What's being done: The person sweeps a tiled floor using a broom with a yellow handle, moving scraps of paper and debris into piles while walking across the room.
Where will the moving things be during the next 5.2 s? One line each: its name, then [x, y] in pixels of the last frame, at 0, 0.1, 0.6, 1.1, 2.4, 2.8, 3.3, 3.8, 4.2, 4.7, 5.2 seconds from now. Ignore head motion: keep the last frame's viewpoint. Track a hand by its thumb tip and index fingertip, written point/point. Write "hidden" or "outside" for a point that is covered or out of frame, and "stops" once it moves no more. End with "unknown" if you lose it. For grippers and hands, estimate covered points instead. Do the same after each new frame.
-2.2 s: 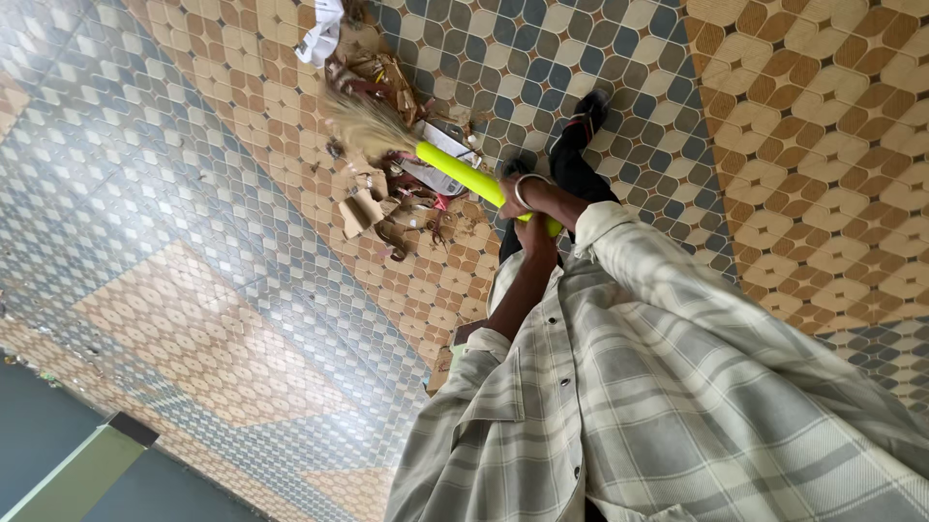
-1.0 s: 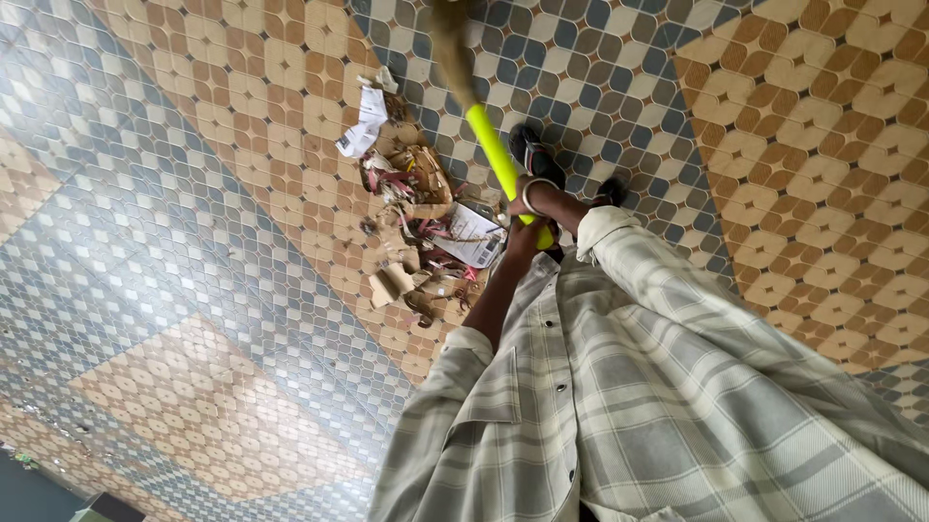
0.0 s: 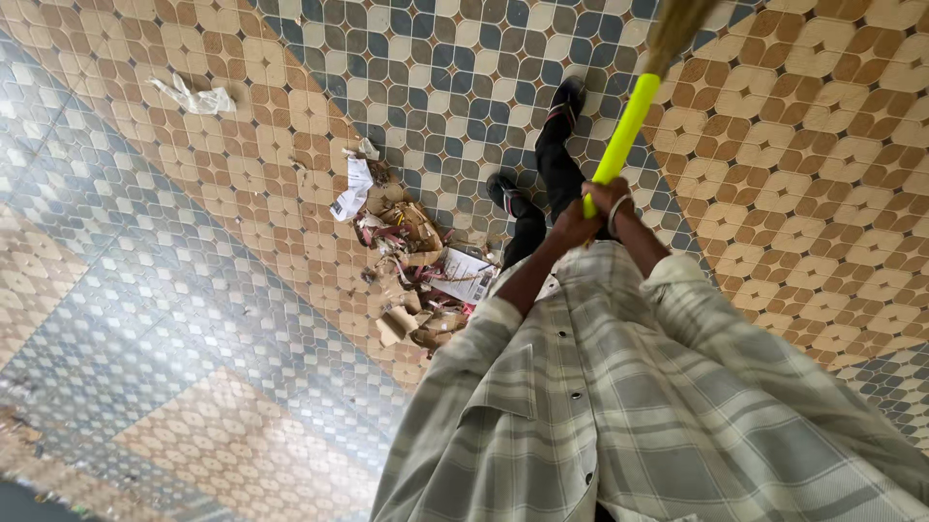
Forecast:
grass broom with yellow handle: [640, 96] [633, 91] [436, 138] outside outside outside outside outside outside outside outside
left hand: [604, 217]/[595, 216] [609, 192]/[597, 202] [556, 173]/[556, 170] [576, 151]/[556, 142] [471, 12]/[461, 4] outside outside outside outside outside outside
right hand: [582, 186]/[591, 190] [583, 164]/[590, 166] [512, 192]/[511, 171] [533, 136]/[543, 118] [426, 25]/outside outside outside outside outside outside outside

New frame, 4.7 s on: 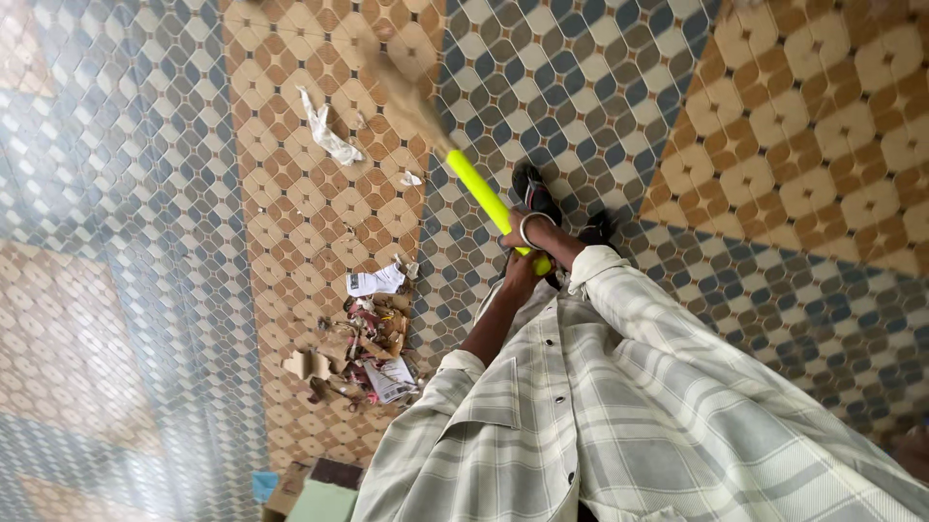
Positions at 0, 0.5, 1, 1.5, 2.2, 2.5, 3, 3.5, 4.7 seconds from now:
grass broom with yellow handle: [462, 167] [534, 75] [559, 7] outside outside outside outside outside [485, 80]
left hand: [542, 248]/[545, 245] [585, 210]/[574, 195] [601, 107]/[595, 116] [586, 58]/[568, 67] [436, 38]/[439, 41] outside/[373, 5] outside outside outside
right hand: [504, 244]/[510, 219] [540, 192]/[550, 178] [552, 96]/[570, 94] [529, 70]/[531, 56] [397, 48]/[412, 47] [345, 2]/outside [331, 1]/[348, 5] outside outside

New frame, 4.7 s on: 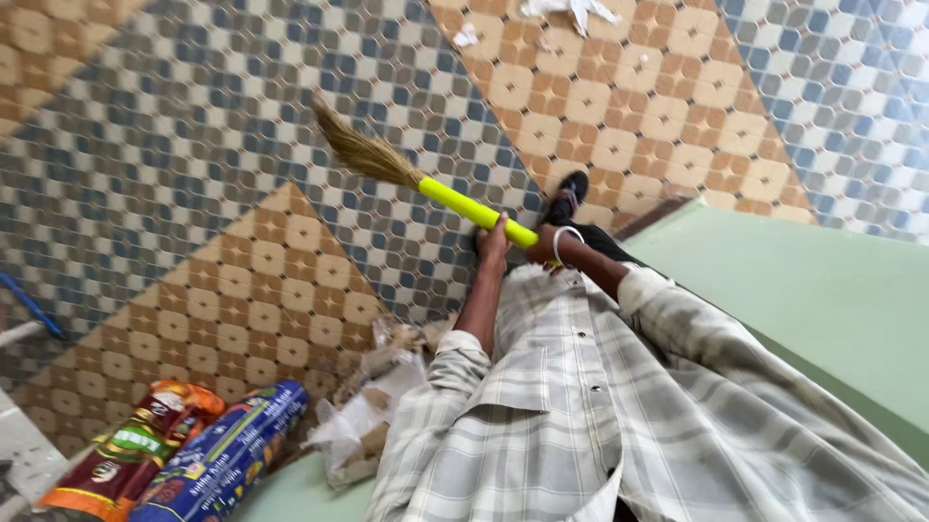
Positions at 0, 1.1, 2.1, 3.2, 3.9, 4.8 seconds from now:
grass broom with yellow handle: [437, 191] [601, 58] [667, 41] outside [422, 18] outside
left hand: [503, 211]/[501, 215] [642, 164]/[637, 167] [666, 169]/[662, 166] [555, 50]/[557, 66] [498, 12]/[505, 29] outside
right hand: [524, 260]/[532, 263] [615, 190]/[613, 191] [636, 176]/[629, 179] [538, 73]/[534, 77] [494, 38]/[508, 58] outside

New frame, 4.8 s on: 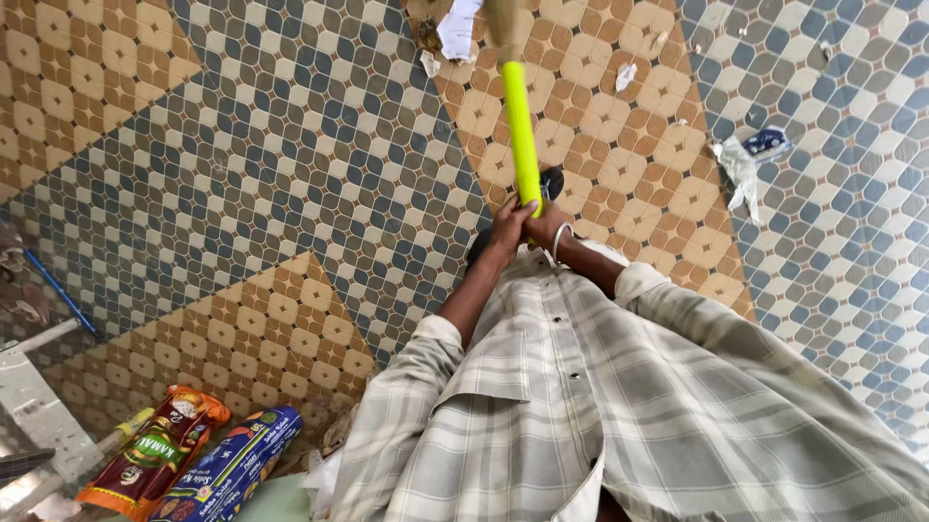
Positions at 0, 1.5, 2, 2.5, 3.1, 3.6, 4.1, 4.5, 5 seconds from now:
grass broom with yellow handle: [515, 87] [430, 49] [448, 94] outside [284, 4] outside outside outside outside
pile of cardboard and paper scraps: [443, 26] [443, 26] [443, 26] [443, 26] [443, 26] outside outside stops
left hand: [537, 202]/[539, 195] [493, 170]/[489, 162] [496, 148]/[498, 167] [474, 72]/[481, 69] [362, 61]/[372, 61] outside outside outside outside
right hand: [521, 210]/[524, 211] [471, 179]/[472, 180] [467, 162]/[465, 169] [460, 86]/[466, 80] [362, 89]/[365, 88] outside outside outside outside

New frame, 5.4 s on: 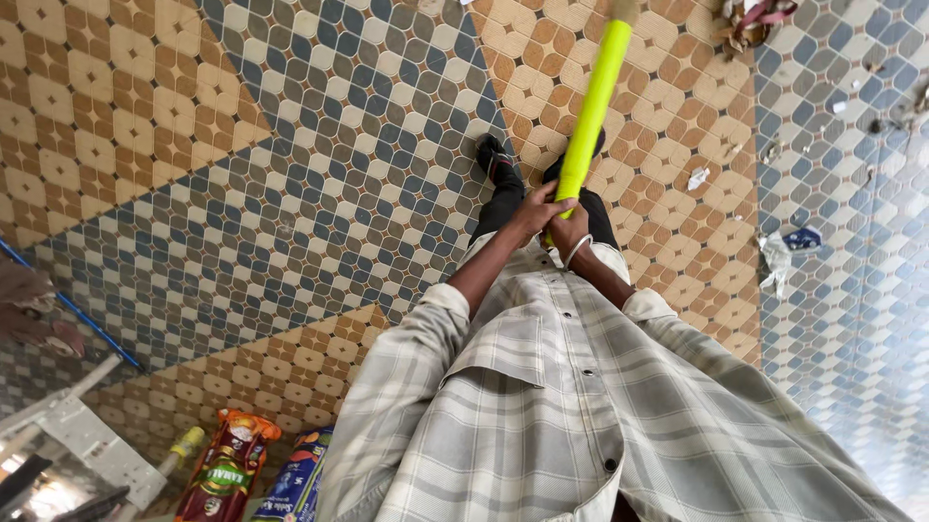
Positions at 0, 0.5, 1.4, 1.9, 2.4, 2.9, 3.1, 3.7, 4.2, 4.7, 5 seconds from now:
grass broom with yellow handle: [608, 61] [401, 127] outside outside outside outside outside outside outside outside outside
pile of cardboard and paper scraps: [755, 20] [755, 20] [755, 20] [755, 20] outside outside outside outside outside outside outside
left hand: [575, 204]/[579, 190] [475, 159]/[478, 166] [512, 132]/[511, 127] [475, 55]/[476, 67] outside outside outside outside outside outside outside
right hand: [552, 203]/[553, 198] [471, 190]/[480, 204] [493, 137]/[493, 149] [460, 86]/[467, 101] outside outside outside outside outside outside outside

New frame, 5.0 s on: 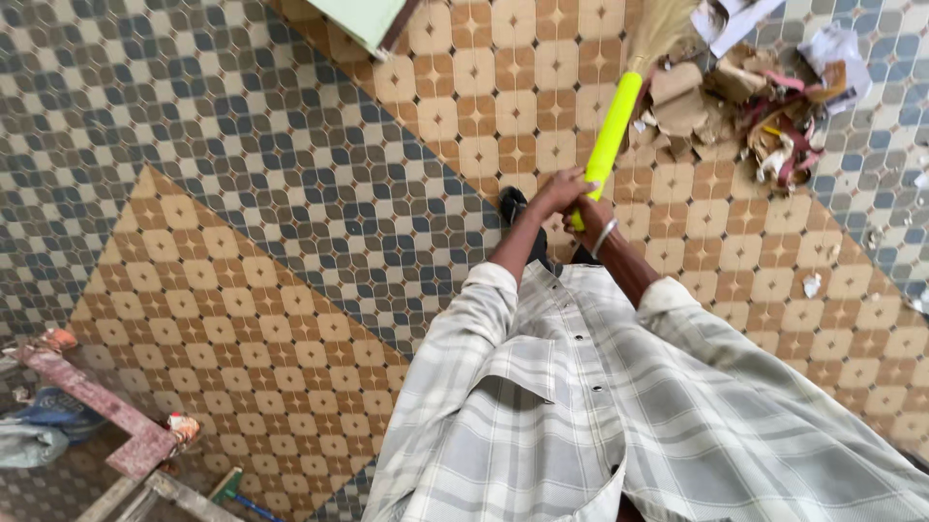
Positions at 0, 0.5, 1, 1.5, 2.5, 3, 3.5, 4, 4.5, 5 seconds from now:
grass broom with yellow handle: [627, 91] [491, 120] [572, 18] outside outside outside outside outside outside outside
pile of cardboard and paper scraps: [740, 90] [744, 69] stops
left hand: [595, 183]/[593, 182] [566, 187]/[563, 189] [632, 89]/[625, 103] [683, 27]/[652, 13] outside outside outside outside outside outside
right hand: [574, 195]/[570, 200] [550, 206]/[553, 209] [611, 112]/[615, 127] [660, 36]/[654, 37] outside outside outside outside outside outside

